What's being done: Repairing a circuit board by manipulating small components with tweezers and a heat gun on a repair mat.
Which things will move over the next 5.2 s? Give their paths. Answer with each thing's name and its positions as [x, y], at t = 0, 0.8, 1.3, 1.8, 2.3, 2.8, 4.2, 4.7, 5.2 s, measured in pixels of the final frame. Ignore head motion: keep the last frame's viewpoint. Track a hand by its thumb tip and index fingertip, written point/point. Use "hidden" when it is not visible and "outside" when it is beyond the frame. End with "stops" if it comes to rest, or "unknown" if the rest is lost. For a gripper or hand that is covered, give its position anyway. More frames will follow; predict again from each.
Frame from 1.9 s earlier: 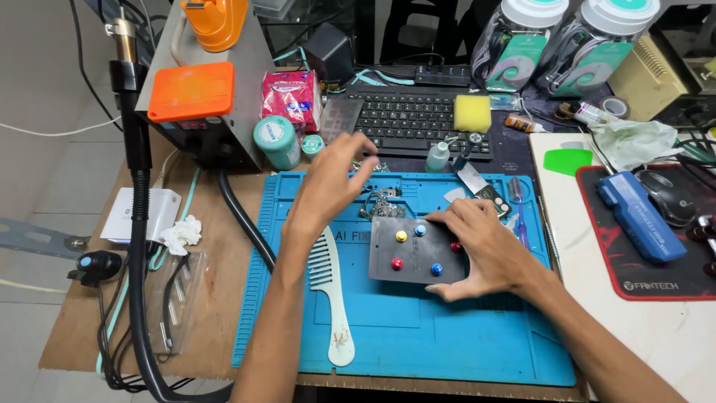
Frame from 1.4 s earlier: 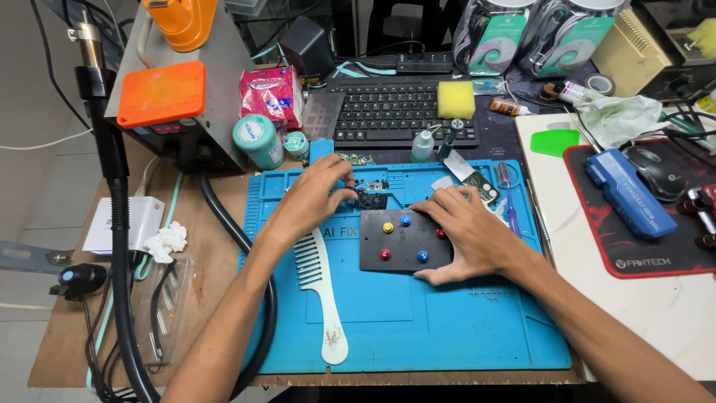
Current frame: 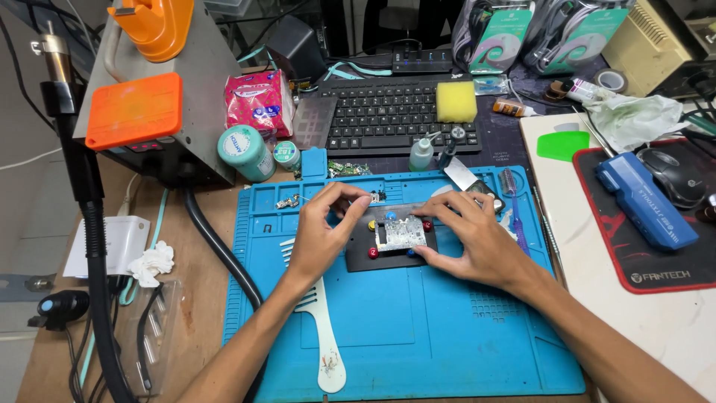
left hand: [368, 198]/[371, 195] [401, 248]/[395, 217] [393, 255]/[387, 221] [392, 255]/[386, 223] [394, 256]/[386, 224] stops
right hand: [417, 253]/[414, 215] [418, 255]/[417, 218] [420, 252]/[418, 214] [421, 250]/[416, 215] [422, 249]/[417, 214] [425, 254]/[426, 238] [420, 256]/[425, 255] stops

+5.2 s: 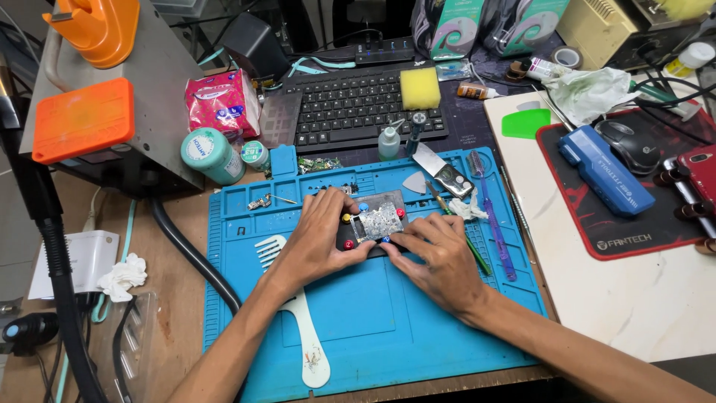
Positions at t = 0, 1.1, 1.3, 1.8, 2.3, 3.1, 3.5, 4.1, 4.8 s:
right hand: [386, 242]/[392, 241] [390, 241]/[387, 208] [397, 240]/[388, 206] [395, 239]/[387, 204] [395, 235]/[388, 200] [396, 233]/[390, 199] [396, 229]/[388, 200] [395, 220]/[390, 203] [398, 217]/[394, 207]

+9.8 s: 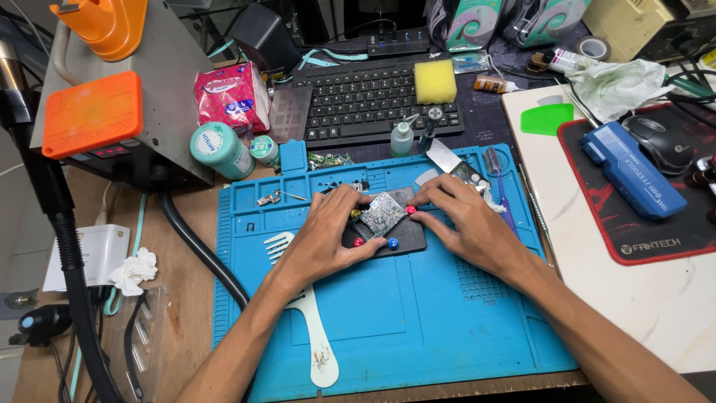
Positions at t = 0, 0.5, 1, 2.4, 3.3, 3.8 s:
right hand: [416, 215]/[410, 204] [413, 212]/[408, 208] [419, 214]/[409, 209] [398, 246]/[398, 196] [398, 231]/[398, 195] [397, 231]/[398, 195]

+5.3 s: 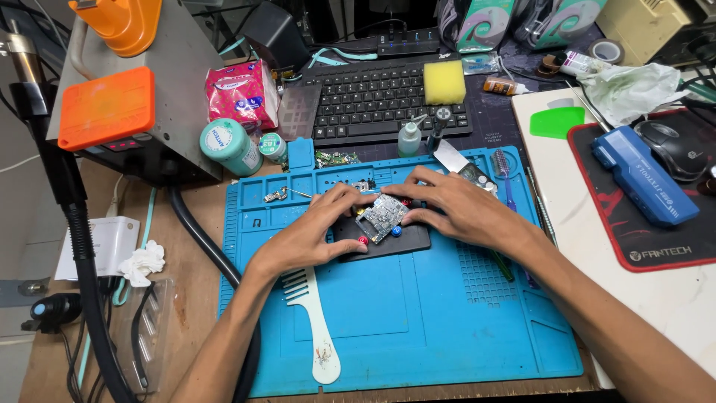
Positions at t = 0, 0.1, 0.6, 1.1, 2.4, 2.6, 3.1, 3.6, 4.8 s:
left hand: [370, 251]/[377, 199] [370, 249]/[379, 199] [369, 251]/[378, 202] [369, 242]/[375, 199] [372, 249]/[361, 208] [368, 245]/[349, 228] [377, 252]/[354, 241] [362, 238]/[353, 218] [365, 241]/[380, 193]

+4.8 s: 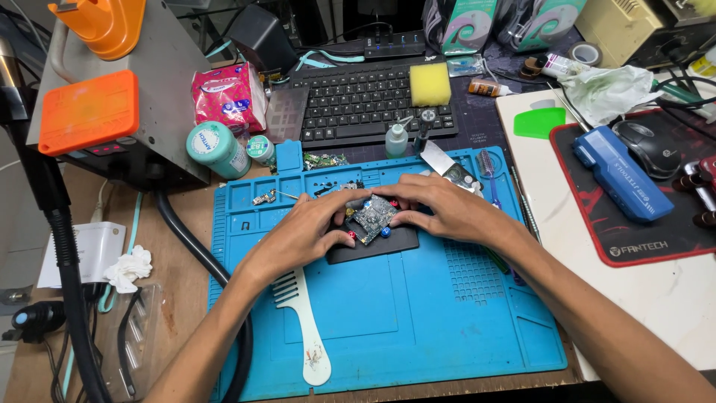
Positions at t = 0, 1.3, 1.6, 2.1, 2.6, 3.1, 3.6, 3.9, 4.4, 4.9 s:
left hand: [354, 242]/[368, 193] [367, 250]/[363, 207] [366, 252]/[362, 208] [368, 251]/[364, 203] [363, 252]/[364, 205] [356, 200]/[364, 198] [361, 201]/[359, 209] [361, 200]/[358, 212] [356, 200]/[366, 196] [361, 202]/[360, 206]

